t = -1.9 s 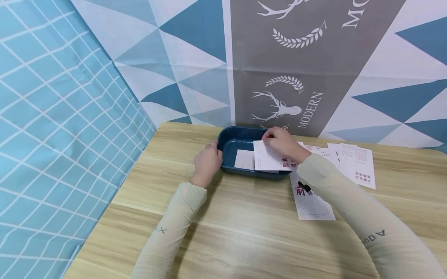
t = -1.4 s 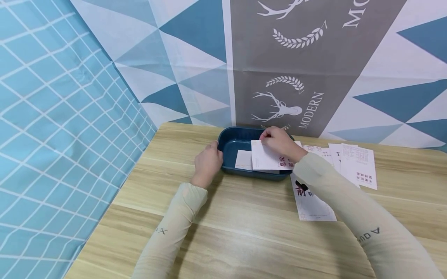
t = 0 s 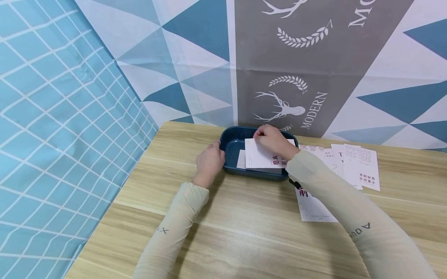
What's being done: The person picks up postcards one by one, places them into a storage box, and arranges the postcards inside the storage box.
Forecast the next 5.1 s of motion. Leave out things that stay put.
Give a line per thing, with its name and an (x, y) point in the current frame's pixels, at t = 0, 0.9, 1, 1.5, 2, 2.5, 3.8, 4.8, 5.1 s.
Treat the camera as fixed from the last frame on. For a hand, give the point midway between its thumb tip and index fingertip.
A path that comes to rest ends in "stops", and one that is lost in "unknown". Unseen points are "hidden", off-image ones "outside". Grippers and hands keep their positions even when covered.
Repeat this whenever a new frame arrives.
white postcard with rows of small red characters: (270, 153) (265, 152) (264, 152) (262, 153) (261, 154) (261, 154) (261, 157) stops
right hand: (252, 138) (248, 137) (248, 137) (245, 138) (245, 138) (246, 138) (247, 142) stops

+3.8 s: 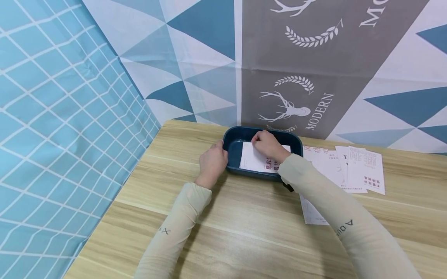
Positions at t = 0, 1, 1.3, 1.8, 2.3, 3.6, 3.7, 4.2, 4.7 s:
right hand: (251, 143) (251, 145) (251, 146) (251, 147) (251, 148) (248, 153) stops

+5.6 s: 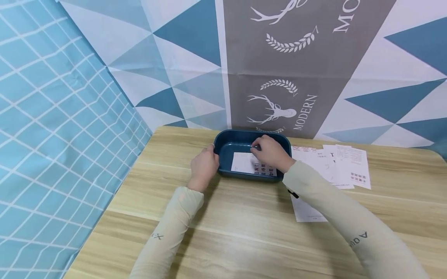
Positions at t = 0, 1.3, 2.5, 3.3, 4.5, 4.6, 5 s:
white postcard with large red calligraphy: (309, 198) (309, 198) (309, 198) (311, 198) (319, 192) (321, 191) (328, 184)
right hand: (249, 149) (316, 162) (311, 190) (313, 189) (324, 172) (326, 172) (328, 165)

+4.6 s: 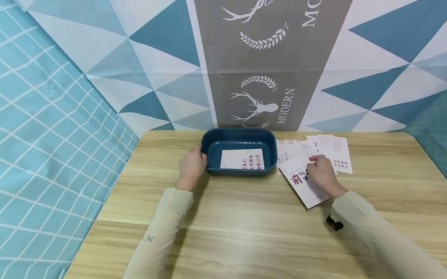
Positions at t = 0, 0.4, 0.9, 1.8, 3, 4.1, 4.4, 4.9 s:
white postcard with large red calligraphy: (307, 181) (311, 174) (311, 164) (295, 153) (278, 152) (265, 151) (261, 150) (255, 151)
right hand: (309, 162) (310, 155) (306, 141) (282, 133) (259, 137) (247, 136) (244, 136) (238, 137)

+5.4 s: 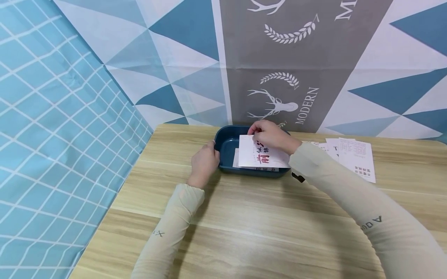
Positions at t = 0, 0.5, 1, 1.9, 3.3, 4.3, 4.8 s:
white postcard with large red calligraphy: (265, 151) (261, 151) (257, 150) (255, 152) (256, 152) (255, 154) (256, 156)
right hand: (248, 136) (245, 136) (240, 136) (239, 137) (239, 138) (240, 140) (241, 143)

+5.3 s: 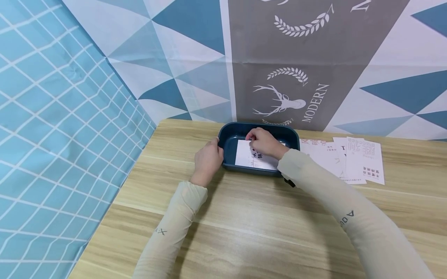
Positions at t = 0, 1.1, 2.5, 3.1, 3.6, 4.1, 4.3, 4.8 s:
right hand: (245, 142) (245, 144) (246, 149) (247, 149) (255, 141) (264, 138) (268, 136) (279, 131)

